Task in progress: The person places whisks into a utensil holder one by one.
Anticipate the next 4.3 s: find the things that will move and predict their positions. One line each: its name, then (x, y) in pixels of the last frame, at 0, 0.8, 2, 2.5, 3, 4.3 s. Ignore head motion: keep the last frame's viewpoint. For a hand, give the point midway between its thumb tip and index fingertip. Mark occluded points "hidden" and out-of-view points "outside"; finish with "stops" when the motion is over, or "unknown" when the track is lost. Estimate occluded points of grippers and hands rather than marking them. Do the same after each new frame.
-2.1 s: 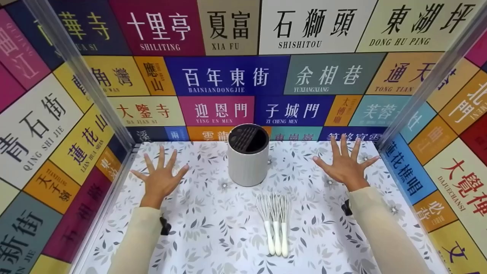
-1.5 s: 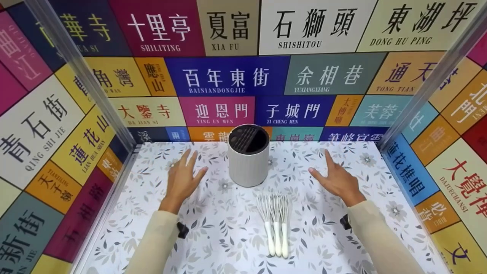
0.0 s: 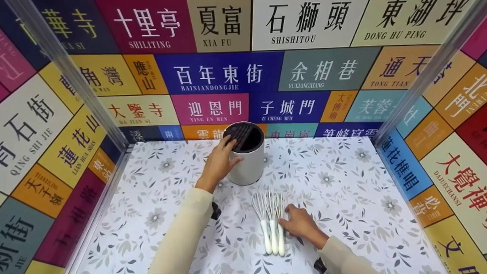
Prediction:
small white-handled wire whisk: (280, 223) (282, 222) (284, 197) (280, 179) (275, 155) (265, 106)
right hand: (286, 211) (287, 210) (289, 186) (286, 169) (280, 147) (271, 104)

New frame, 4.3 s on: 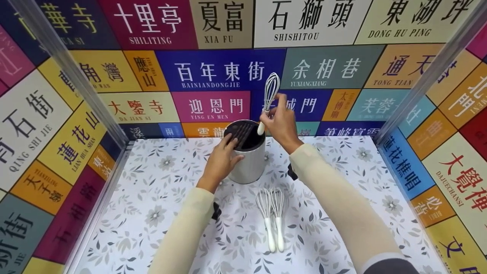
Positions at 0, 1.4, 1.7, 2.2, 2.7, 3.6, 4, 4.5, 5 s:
small white-handled wire whisk: (267, 104) (261, 121) (261, 123) (260, 125) (259, 126) (257, 136) stops
right hand: (272, 102) (267, 117) (267, 115) (264, 117) (263, 120) (270, 118) (284, 127) (285, 164) (284, 191)

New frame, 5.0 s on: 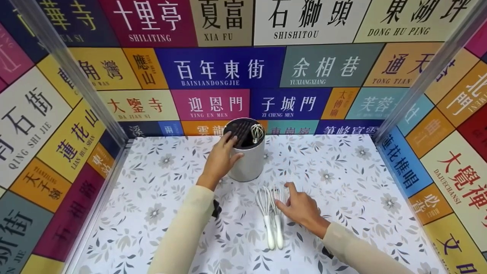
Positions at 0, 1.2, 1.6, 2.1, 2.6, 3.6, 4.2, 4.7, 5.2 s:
white-handled wire whisk: (278, 218) (279, 218) (280, 216) (281, 211) (283, 193) (282, 141) (279, 111) (270, 105) (265, 111)
right hand: (284, 189) (283, 206) (285, 205) (286, 199) (288, 185) (288, 138) (285, 109) (278, 100) (271, 105)

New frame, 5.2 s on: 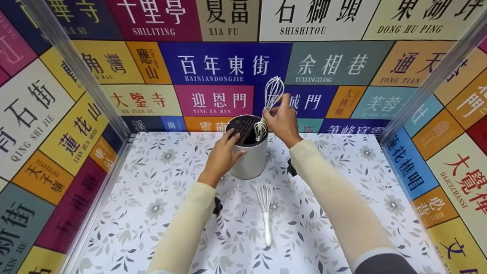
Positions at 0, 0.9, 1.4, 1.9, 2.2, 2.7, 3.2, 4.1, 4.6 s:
white-handled wire whisk: (269, 108) (264, 118) (262, 121) (263, 122) (262, 123) (260, 124) stops
right hand: (275, 102) (271, 111) (268, 113) (269, 113) (270, 112) (268, 116) (274, 118) (272, 186) (271, 207)

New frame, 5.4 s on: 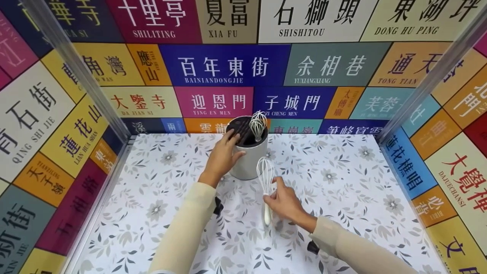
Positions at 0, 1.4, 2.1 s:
white-handled wire whisk: (267, 192) (252, 126) (251, 130)
right hand: (272, 185) (258, 120) (256, 123)

